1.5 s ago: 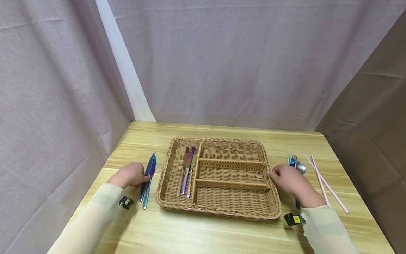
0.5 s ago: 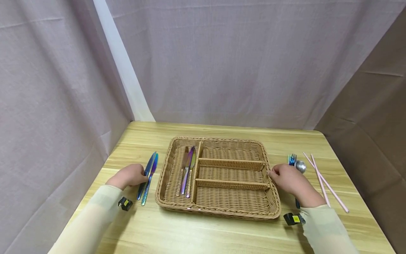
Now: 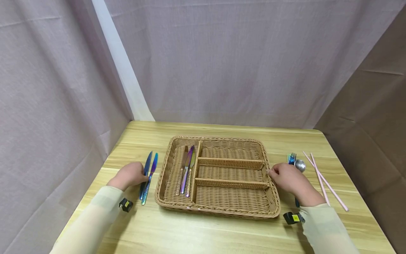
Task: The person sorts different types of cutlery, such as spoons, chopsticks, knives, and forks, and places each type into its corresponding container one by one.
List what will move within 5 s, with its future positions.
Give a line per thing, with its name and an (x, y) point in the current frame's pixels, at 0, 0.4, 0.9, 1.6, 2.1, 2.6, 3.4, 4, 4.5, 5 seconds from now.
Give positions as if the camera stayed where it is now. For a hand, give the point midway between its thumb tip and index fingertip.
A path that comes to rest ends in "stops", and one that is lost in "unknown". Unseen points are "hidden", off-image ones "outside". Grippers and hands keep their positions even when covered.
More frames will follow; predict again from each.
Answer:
blue table knife: (145, 176) (146, 175) (148, 170) (159, 160) (169, 157) (175, 161) (176, 165) (178, 166) (181, 168) (182, 168)
left hand: (153, 179) (154, 180) (155, 173) (165, 163) (175, 160) (181, 162) (184, 167) (186, 167) (189, 169) (189, 170)

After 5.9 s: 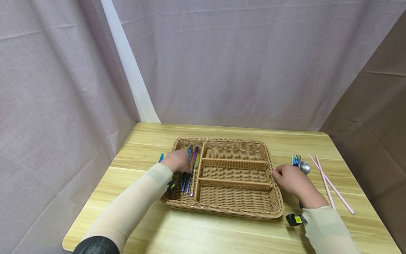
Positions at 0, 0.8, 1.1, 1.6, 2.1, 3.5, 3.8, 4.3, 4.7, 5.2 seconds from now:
left hand: (194, 171) (194, 171) (194, 172) (194, 171) (185, 162) (161, 185) (160, 185) (161, 185) (162, 185) (161, 177)

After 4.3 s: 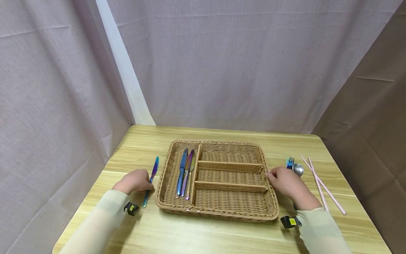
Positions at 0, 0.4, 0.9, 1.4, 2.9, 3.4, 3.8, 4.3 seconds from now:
iridescent table knife with teal tip: (151, 181) (151, 181) (150, 175) (160, 162) (181, 170) (184, 172) (185, 172) (188, 173)
left hand: (157, 189) (157, 188) (157, 180) (164, 167) (188, 176) (191, 177) (191, 178) (192, 173)

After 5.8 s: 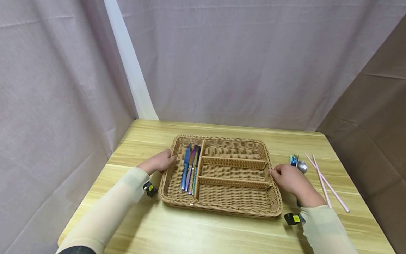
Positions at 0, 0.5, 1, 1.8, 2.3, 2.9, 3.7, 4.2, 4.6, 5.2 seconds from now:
blue fork: (297, 178) (297, 178) (297, 178) (297, 178) (297, 181) (296, 181) (286, 166) (260, 167) (241, 181) (236, 188)
right hand: (279, 174) (278, 174) (293, 169) (304, 182) (306, 182) (305, 182) (295, 168) (271, 170) (254, 183) (246, 189)

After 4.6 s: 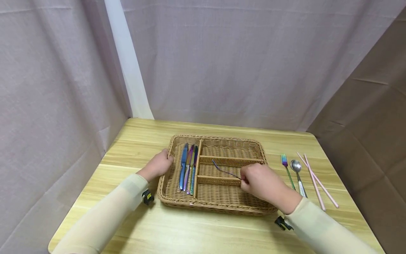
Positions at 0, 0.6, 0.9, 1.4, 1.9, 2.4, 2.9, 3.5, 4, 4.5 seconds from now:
blue fork: (242, 179) (235, 186) (233, 187) (232, 188) (232, 190) (231, 191) stops
right hand: (253, 181) (245, 188) (241, 188) (243, 185) (242, 187) (242, 187) (242, 187) (247, 176) (273, 162) (290, 169)

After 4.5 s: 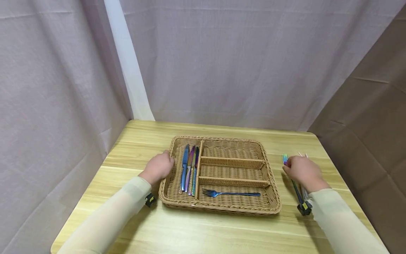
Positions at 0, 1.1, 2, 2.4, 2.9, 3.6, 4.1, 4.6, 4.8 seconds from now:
iridescent rainbow fork: (292, 180) (293, 179) (288, 176) (279, 164) (256, 168) (241, 186) (236, 194) (233, 198) (233, 198)
right hand: (292, 169) (300, 174) (294, 171) (282, 161) (261, 167) (244, 185) (241, 192) (238, 196) (238, 196)

